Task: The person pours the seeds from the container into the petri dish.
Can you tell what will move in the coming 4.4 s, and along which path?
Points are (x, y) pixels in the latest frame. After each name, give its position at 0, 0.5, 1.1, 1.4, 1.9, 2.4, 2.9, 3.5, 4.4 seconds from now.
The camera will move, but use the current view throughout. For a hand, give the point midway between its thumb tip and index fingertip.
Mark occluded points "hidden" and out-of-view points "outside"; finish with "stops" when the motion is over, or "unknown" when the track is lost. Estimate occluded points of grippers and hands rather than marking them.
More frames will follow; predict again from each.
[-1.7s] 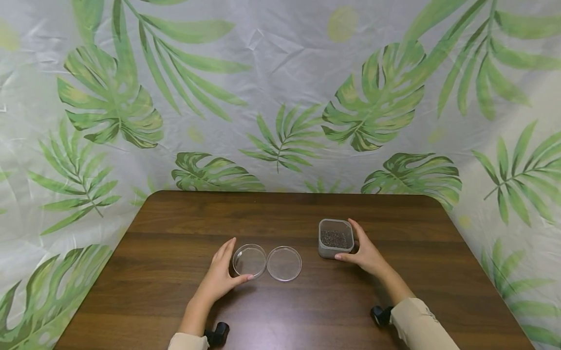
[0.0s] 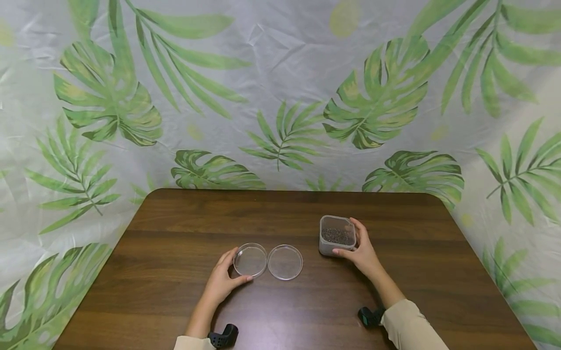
square clear plastic seed container: (337, 235) (337, 234) (326, 230) (319, 228) (311, 227) (302, 227) (293, 228) (284, 231) (275, 236)
right hand: (346, 233) (345, 230) (334, 227) (328, 225) (318, 225) (309, 226) (300, 227) (291, 230) (280, 235)

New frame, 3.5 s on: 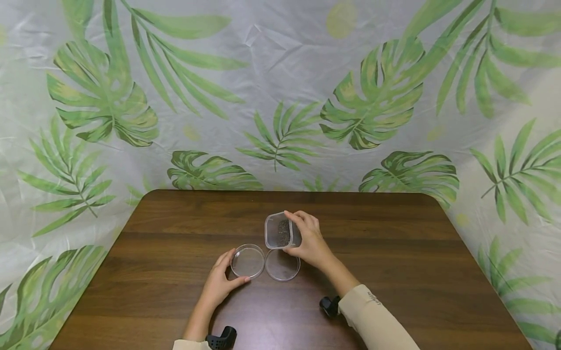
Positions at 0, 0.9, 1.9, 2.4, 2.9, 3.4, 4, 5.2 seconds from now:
square clear plastic seed container: (281, 231) (272, 236) (267, 239) stops
right hand: (288, 231) (277, 236) (269, 240) stops

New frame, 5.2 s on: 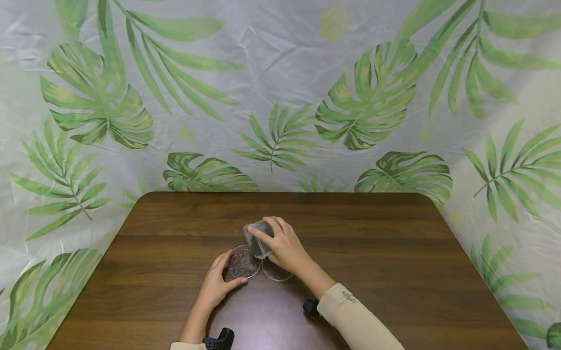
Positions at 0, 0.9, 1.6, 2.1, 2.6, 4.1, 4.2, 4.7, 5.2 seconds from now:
square clear plastic seed container: (260, 239) (264, 239) (266, 236) (267, 234) (270, 232) (296, 229) (298, 230) (311, 231) (320, 232)
right hand: (262, 238) (267, 238) (274, 235) (276, 233) (280, 230) (304, 227) (307, 228) (319, 229) (329, 230)

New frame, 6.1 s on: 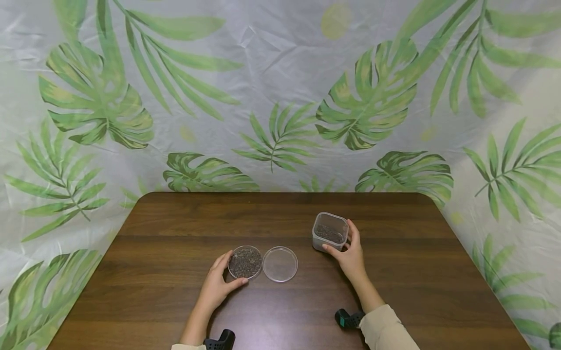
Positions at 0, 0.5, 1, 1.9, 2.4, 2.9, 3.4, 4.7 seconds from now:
right hand: (340, 231) (342, 232) (343, 232) (337, 228) (321, 234) (306, 244) (296, 252) (288, 261)

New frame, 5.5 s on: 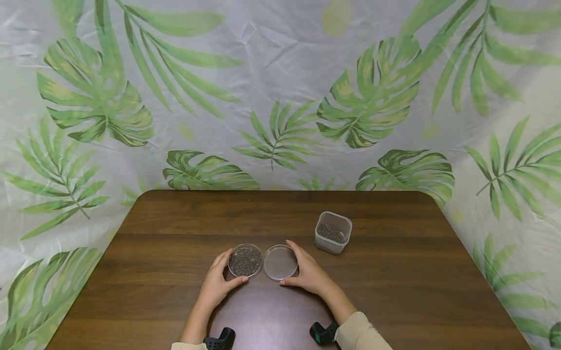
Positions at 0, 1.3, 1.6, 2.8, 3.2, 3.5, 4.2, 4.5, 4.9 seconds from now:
round clear petri dish lid: (280, 262) (274, 258) (272, 258) (265, 256) (262, 254) (259, 255) (250, 256) stops
right hand: (287, 259) (278, 252) (275, 251) (267, 252) (264, 251) (264, 251) (257, 255) stops

